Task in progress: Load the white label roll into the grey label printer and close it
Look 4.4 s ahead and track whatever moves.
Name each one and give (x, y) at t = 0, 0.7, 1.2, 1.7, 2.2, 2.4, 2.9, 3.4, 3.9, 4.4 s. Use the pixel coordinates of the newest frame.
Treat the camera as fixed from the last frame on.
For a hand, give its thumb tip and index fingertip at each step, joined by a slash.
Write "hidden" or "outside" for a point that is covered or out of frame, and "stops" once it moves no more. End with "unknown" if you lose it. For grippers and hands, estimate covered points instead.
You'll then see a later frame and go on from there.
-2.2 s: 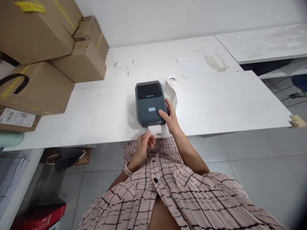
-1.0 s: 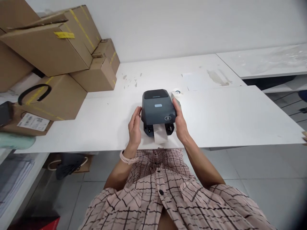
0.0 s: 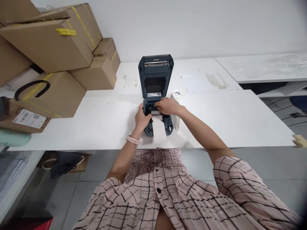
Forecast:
grey label printer: (156, 103) (156, 103) (156, 103) (156, 103) (156, 103) (156, 103) (156, 103) (156, 103) (156, 103) (158, 109)
large white label roll: (176, 96) (176, 96) (176, 96) (176, 96) (177, 94) (157, 110) stops
small white paper roll: (156, 112) (180, 117) (192, 108) (188, 108) stops
left hand: (150, 115)/(143, 102) (146, 117)/(144, 103) (147, 117)/(144, 104) (147, 116)/(142, 103) (147, 117)/(144, 103) (147, 117)/(144, 104) (147, 116)/(147, 105) (146, 114)/(146, 104) (156, 128)/(146, 115) (144, 132)/(134, 121)
right hand: (158, 108)/(154, 108) (180, 122)/(170, 117) (189, 112)/(192, 106) (182, 103)/(180, 91) (172, 97)/(169, 88) (159, 117)/(153, 107) (154, 117)/(149, 107) (152, 135)/(150, 127) (179, 84)/(173, 78) (178, 89)/(165, 86)

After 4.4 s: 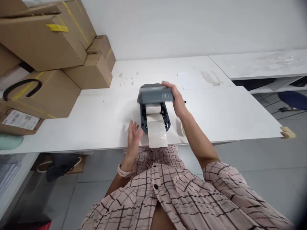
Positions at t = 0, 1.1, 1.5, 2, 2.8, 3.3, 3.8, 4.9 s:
grey label printer: (155, 106) (154, 112) (154, 112) (154, 112) (154, 112) (154, 112) (154, 99) (152, 97)
left hand: (142, 128)/(131, 118) (152, 136)/(145, 133) (158, 137)/(157, 144) (140, 131)/(139, 127) (144, 127)/(139, 116) (139, 127)/(138, 117) (139, 97)/(128, 85) (143, 114)/(144, 104)
right hand: (174, 84)/(160, 83) (164, 117)/(168, 106) (165, 116)/(167, 107) (154, 125)/(154, 111) (172, 121)/(169, 112) (173, 122)/(169, 112) (170, 86)/(172, 68) (152, 115)/(141, 99)

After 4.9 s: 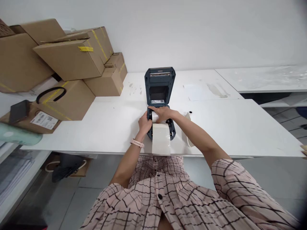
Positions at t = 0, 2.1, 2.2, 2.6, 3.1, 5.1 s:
grey label printer: (160, 104) (160, 104) (160, 104) (160, 104) (160, 104) (161, 115)
large white label roll: (157, 117) (177, 106) stops
small white paper roll: (189, 114) (158, 117) (159, 120) stops
left hand: (150, 122)/(151, 112) (150, 121)/(149, 111) (150, 120)/(149, 111) (151, 120)/(149, 110) (152, 120)/(149, 110) (137, 124)/(137, 119)
right hand: (158, 123)/(149, 107) (158, 120)/(155, 115) (157, 121)/(154, 117) (161, 153)/(156, 131) (168, 138)/(163, 136) (181, 103)/(173, 91)

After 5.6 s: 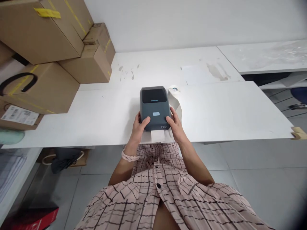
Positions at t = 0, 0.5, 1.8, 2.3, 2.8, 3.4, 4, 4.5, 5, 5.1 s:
grey label printer: (155, 109) (155, 109) (156, 106) (154, 94) stops
large white label roll: (174, 92) (174, 92) (174, 92) (174, 92) (174, 92) (174, 92) (174, 92) (174, 92) (176, 82) (162, 93)
small white paper roll: (154, 108) (154, 108) (154, 108) (154, 108) (153, 108) (163, 112) (192, 104) (184, 101) stops
left hand: (150, 117)/(144, 110) (145, 131)/(144, 129) (141, 120)/(138, 108) (150, 95)/(139, 77) (149, 110)/(142, 96) (145, 110)/(141, 97) (145, 110)/(140, 97) unknown
right hand: (166, 116)/(170, 106) (166, 117)/(170, 106) (171, 119)/(174, 104) (168, 73)/(173, 57) (152, 102)/(149, 102) (168, 117)/(155, 110) (190, 108)/(191, 102) (181, 98)/(179, 86) (172, 88)/(169, 77) (163, 99)/(158, 86)

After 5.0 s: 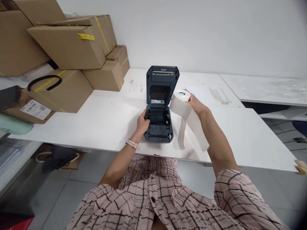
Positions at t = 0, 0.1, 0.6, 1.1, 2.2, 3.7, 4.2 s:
grey label printer: (159, 107) (159, 107) (159, 107) (159, 107) (159, 107) (160, 121) (159, 121)
large white label roll: (181, 100) (167, 108) (157, 116) stops
right hand: (177, 105)/(175, 95) (167, 113)/(164, 101) (158, 124)/(153, 114) (154, 124)/(150, 114) (157, 143)/(152, 127) (167, 132)/(174, 122) (167, 132)/(173, 122)

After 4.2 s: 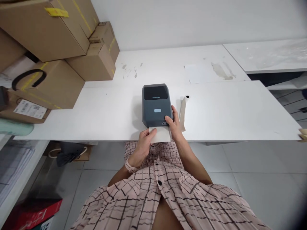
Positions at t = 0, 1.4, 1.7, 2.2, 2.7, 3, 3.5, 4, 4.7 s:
grey label printer: (157, 105) (157, 101) (155, 91) stops
large white label roll: (155, 102) (155, 102) (155, 102) (155, 102) (154, 102) (183, 82) (174, 87) stops
small white paper roll: (187, 98) (187, 98) (187, 98) (187, 98) (187, 98) (187, 98) (187, 98) (187, 98) (153, 103)
left hand: (159, 128)/(159, 132) (138, 111)/(139, 100) (146, 99)/(140, 89) (146, 105)/(143, 99) stops
right hand: (165, 115)/(171, 104) (173, 113)/(176, 98) (167, 73)/(174, 52) (153, 81)/(152, 67) (154, 109)/(143, 89) (180, 92)/(173, 60) (172, 91)/(172, 76) (190, 94)/(188, 84) (153, 106)/(150, 102)

